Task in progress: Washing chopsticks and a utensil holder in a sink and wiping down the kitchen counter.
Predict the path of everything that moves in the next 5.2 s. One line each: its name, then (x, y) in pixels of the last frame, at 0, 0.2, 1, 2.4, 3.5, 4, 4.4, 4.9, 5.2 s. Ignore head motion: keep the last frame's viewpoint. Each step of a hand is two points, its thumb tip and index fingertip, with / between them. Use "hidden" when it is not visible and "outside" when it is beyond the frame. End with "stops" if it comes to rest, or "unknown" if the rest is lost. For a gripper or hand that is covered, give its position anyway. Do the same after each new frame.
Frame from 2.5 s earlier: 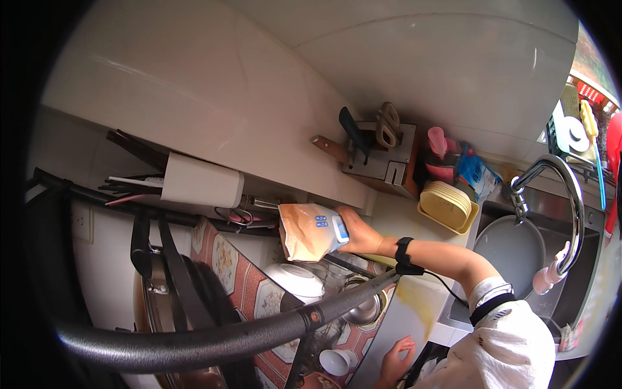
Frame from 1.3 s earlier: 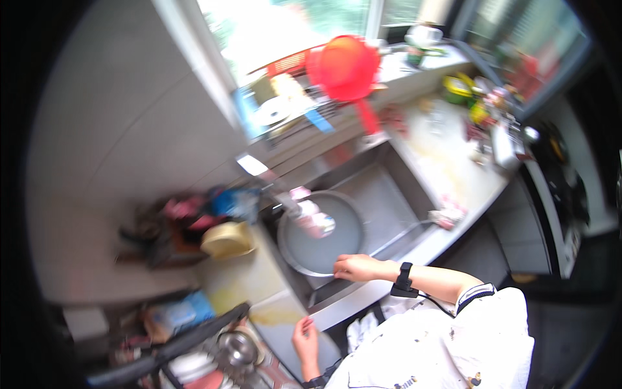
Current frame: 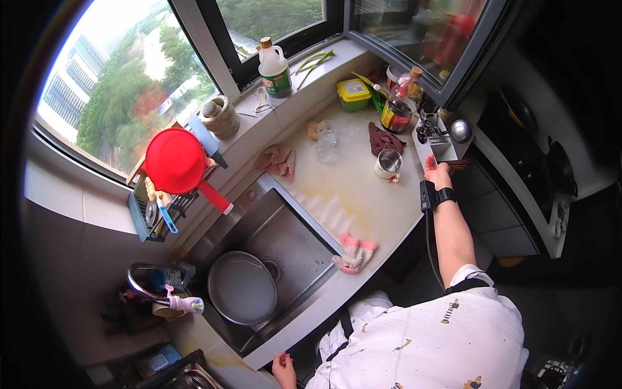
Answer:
white utensil holder with spoons and chopsticks: (434, 142) (436, 157) (396, 232) (178, 347) (160, 343) (161, 349) (164, 347) stops
left hand: (288, 355)/(284, 352) (288, 352)/(286, 347) (326, 282)/(319, 269) (185, 350)/(189, 336) (256, 354)/(238, 352) (260, 358)/(238, 353) stops
right hand: (440, 165)/(434, 158) (447, 179)/(442, 173) (435, 243)/(433, 243) (220, 325)/(217, 312) (181, 327)/(184, 318) (169, 318)/(175, 322) (166, 316)/(172, 318) (169, 326)/(176, 316) (165, 317)/(172, 319)

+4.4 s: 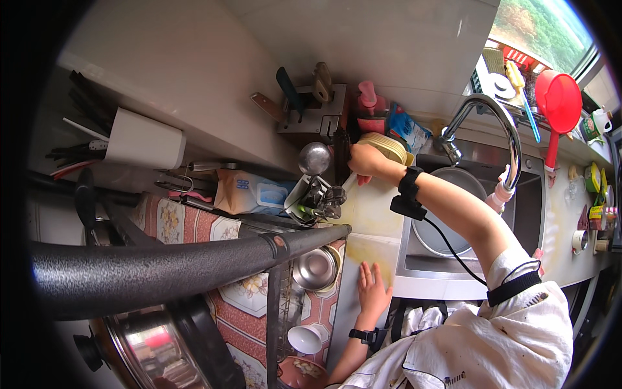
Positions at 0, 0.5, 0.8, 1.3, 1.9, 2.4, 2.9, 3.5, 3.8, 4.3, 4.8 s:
white utensil holder with spoons and chopsticks: (321, 192) (322, 192) (323, 193) (323, 187) (323, 187) (323, 187) (323, 187) (323, 186) (326, 187) (331, 191) (340, 184)
right hand: (355, 161)/(357, 170) (343, 173)/(357, 171) (355, 163)/(356, 171) (370, 185)/(368, 180) (451, 213)/(453, 207) (437, 233)/(435, 229) (433, 229)/(431, 209) (343, 170)/(342, 175) (356, 165)/(353, 171) (363, 161)/(361, 168) (372, 149)/(374, 155)

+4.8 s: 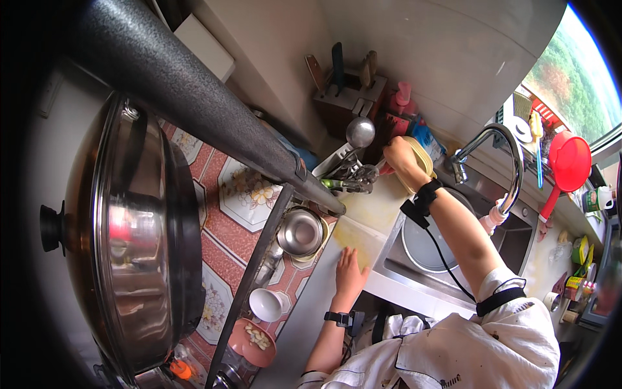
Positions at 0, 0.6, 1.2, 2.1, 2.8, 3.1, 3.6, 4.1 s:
white utensil holder with spoons and chopsticks: (351, 165) (372, 175) (365, 179) (360, 163) (331, 155) (325, 153) stops
left hand: (366, 264)/(353, 243) (368, 213)/(353, 204) (376, 218)/(370, 212) (370, 200)/(354, 195) (352, 190)/(337, 194) (353, 197)/(342, 197) (369, 264)/(341, 244) (372, 273)/(342, 244)
right hand: (390, 145)/(390, 151) (398, 144)/(402, 148) (375, 138)/(376, 140) (373, 133)/(377, 131) (346, 168)/(345, 165) (336, 170)/(340, 169) (331, 171)/(340, 166) (352, 125)/(354, 124)

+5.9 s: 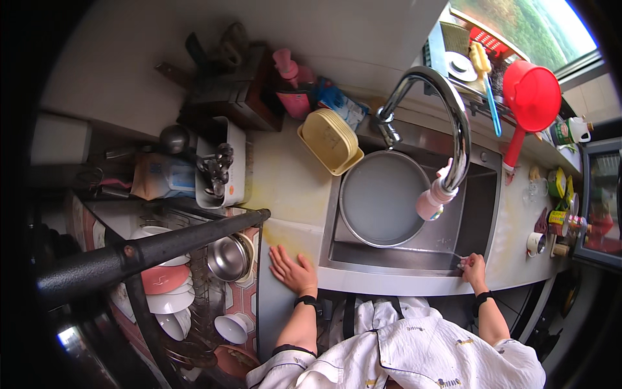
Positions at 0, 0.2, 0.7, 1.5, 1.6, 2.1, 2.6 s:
pink and white striped dishcloth: (466, 265) (329, 211) (267, 128) (274, 150) (270, 174) (294, 175) (338, 222)
right hand: (455, 261)/(457, 263) (333, 208)/(327, 197) (284, 147)/(278, 129) (282, 176)/(269, 163) (287, 200)/(277, 192) (298, 175)/(289, 171) (358, 229)/(358, 229)

